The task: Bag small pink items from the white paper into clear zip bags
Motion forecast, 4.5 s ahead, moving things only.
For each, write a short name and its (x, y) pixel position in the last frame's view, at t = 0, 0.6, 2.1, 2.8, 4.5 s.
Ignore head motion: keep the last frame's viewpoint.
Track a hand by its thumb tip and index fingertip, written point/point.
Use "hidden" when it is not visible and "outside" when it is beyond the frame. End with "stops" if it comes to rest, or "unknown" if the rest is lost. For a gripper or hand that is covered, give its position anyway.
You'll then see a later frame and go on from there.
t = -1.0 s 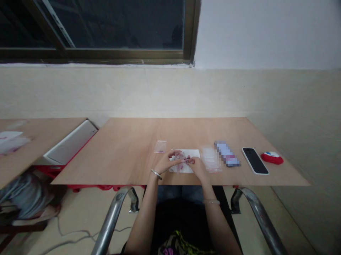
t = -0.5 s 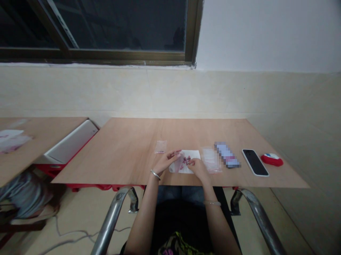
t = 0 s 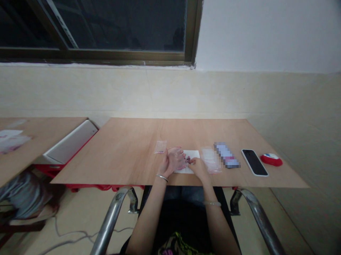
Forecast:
clear zip bag: (178, 161) (180, 162) (186, 157) (185, 158) (159, 154)
left hand: (170, 148)/(182, 149) (178, 152)/(185, 152) (182, 150)/(182, 151) (184, 151)/(185, 151) (158, 148)/(159, 149)
right hand: (189, 165)/(190, 163) (195, 152)/(193, 149) (193, 149)/(191, 151) (187, 151)/(186, 150) (164, 144)/(164, 146)

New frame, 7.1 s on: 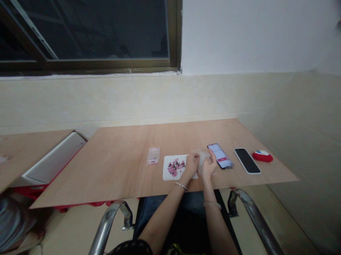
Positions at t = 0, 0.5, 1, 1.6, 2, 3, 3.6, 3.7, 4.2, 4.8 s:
clear zip bag: (202, 161) (185, 158) (183, 159) (187, 159) (187, 159) (184, 161) (191, 157) stops
left hand: (201, 154)/(202, 150) (180, 156)/(178, 155) (177, 158)/(179, 157) (169, 168)/(168, 169) (171, 169)/(170, 169) (172, 157)/(173, 157) (175, 160)/(174, 162) (178, 164)/(176, 166) unknown
right hand: (209, 159)/(210, 150) (180, 162)/(186, 146) (178, 162)/(182, 150) (182, 160)/(187, 151) (182, 159)/(189, 149) (179, 163)/(184, 152) (185, 157)/(190, 149) (187, 155)/(192, 148) (187, 156)/(196, 148) (186, 158)/(192, 149)

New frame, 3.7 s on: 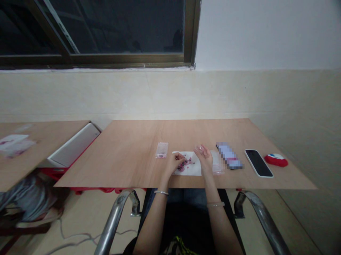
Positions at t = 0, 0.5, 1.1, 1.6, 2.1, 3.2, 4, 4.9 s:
clear zip bag: (202, 153) (203, 152) (200, 153) (190, 156) (194, 155) (194, 155) (193, 155) (199, 154)
right hand: (196, 151)/(201, 145) (196, 152)/(204, 144) (195, 153)/(201, 146) (186, 161)/(189, 150) (187, 159)/(191, 149) (187, 159)/(192, 149) (186, 158)/(191, 148) (193, 152)/(198, 147)

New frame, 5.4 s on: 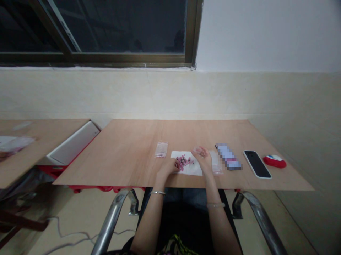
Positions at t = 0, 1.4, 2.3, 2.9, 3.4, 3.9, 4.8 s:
left hand: (177, 170)/(179, 169) (184, 154)/(184, 154) (179, 169)/(180, 169) (181, 153)/(181, 155) (180, 153)/(181, 153) (180, 170)/(182, 168) (181, 154)/(181, 156)

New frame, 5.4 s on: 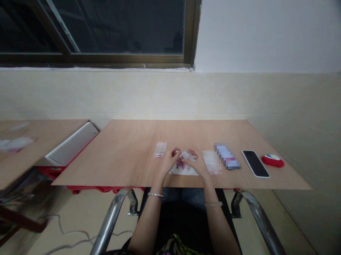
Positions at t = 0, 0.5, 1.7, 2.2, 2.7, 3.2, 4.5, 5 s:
right hand: (184, 160)/(188, 151) (188, 155)/(193, 147) (184, 158)/(188, 149) (186, 157)/(190, 146) (190, 152)/(187, 152) stops

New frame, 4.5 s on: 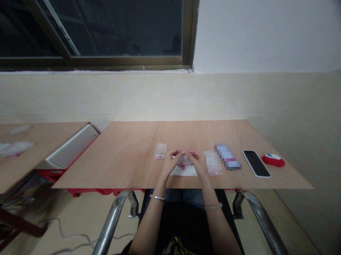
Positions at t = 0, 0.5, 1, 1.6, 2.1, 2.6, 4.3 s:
clear zip bag: (184, 160) (184, 160) (184, 160) (184, 160) (184, 159) (178, 160) (160, 153)
left hand: (184, 153)/(185, 154) (183, 153)/(185, 153) (184, 153)/(185, 154) (184, 152)/(185, 153) (182, 152)/(183, 152) (174, 151)/(176, 154) (171, 156)/(171, 151)
right hand: (187, 154)/(185, 152) (188, 153)/(185, 152) (187, 154)/(184, 153) (187, 153)/(185, 154) (188, 154)/(187, 154) (183, 154)/(179, 155) (180, 155)/(178, 149)

